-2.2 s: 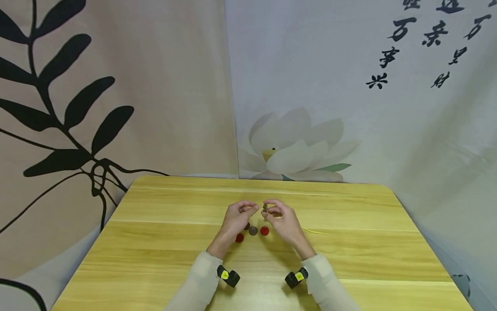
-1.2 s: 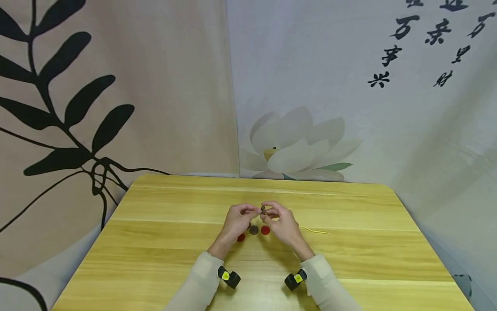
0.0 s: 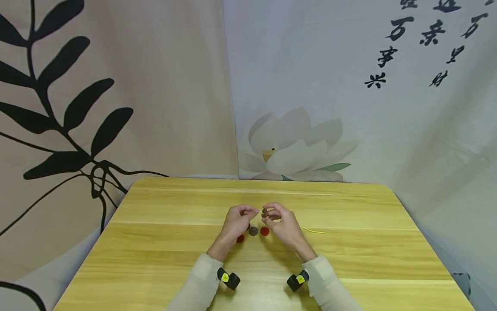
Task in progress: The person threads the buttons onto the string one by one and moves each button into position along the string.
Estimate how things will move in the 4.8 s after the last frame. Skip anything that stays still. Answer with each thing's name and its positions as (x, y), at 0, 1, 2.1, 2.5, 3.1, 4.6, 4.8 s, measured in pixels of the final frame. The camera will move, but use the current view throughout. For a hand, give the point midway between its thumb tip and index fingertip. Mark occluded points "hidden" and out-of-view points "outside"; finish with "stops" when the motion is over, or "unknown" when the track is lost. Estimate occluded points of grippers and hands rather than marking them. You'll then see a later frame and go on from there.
gray-brown button: (265, 212) (271, 216) (278, 219) (281, 219) (286, 223) (290, 226) (290, 225)
yellow string: (301, 228) (287, 221) (287, 221) (286, 221) (289, 223) stops
right hand: (258, 214) (264, 217) (271, 219) (274, 219) (278, 224) (283, 226) (283, 226)

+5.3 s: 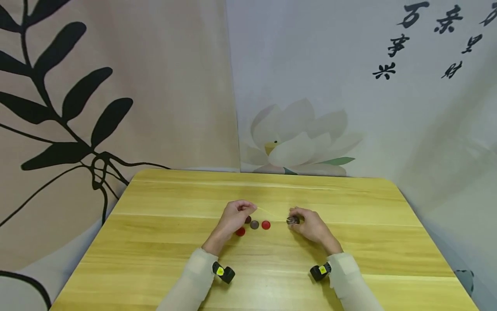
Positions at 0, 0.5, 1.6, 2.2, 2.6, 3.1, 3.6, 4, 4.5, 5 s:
yellow string: (287, 219) (274, 213) (266, 207) (268, 208) (287, 221) (292, 221) (294, 221) (297, 224) stops
left hand: (251, 208) (253, 206) (256, 206) (257, 207) (251, 209) (242, 212) (240, 214) stops
right hand: (284, 220) (270, 209) (261, 209) (266, 209) (273, 207) (281, 207) (284, 206) stops

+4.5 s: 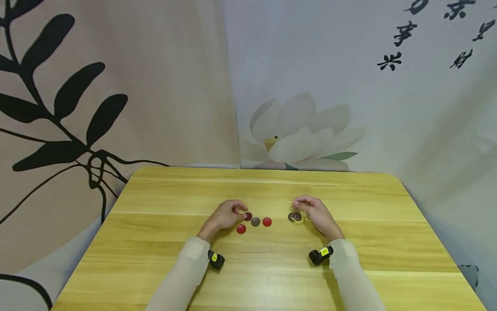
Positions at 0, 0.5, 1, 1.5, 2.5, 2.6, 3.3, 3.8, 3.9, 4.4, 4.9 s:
dark maroon button: (248, 216) (247, 217) (247, 217) (246, 214) (244, 207) (245, 206) (246, 203) (249, 202) (249, 202) (253, 202) (256, 201)
yellow string: (299, 221) (299, 221) (299, 221) (299, 220) (297, 216) (296, 215) (292, 214) (285, 206) (284, 206) (276, 204) (275, 203)
left hand: (242, 214) (242, 216) (241, 216) (240, 212) (237, 207) (237, 206) (239, 203) (242, 201) (242, 202) (245, 201) (248, 200)
right hand: (290, 202) (289, 203) (289, 203) (288, 203) (284, 199) (282, 199) (276, 200) (273, 200) stops

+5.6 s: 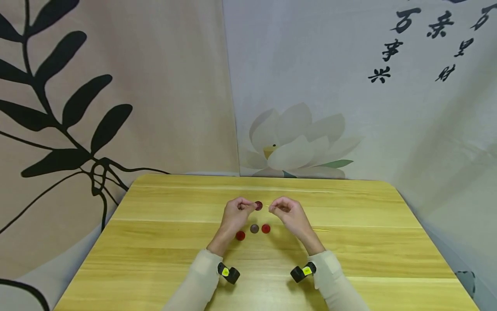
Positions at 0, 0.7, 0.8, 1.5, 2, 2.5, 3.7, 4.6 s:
yellow string: (271, 209) (268, 209) (268, 209) (268, 209) (267, 210) (266, 211) (303, 227) (303, 225)
right hand: (266, 208) (264, 210) (264, 210) (263, 211) (262, 211) (261, 212) (260, 213) (257, 212)

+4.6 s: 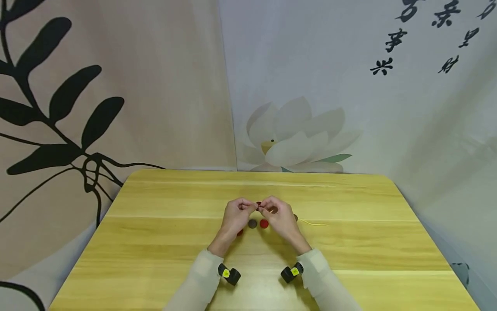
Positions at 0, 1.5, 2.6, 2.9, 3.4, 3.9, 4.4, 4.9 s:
yellow string: (301, 221) (300, 221) (299, 221) (300, 221) (300, 222) (301, 221) (300, 222) (282, 213)

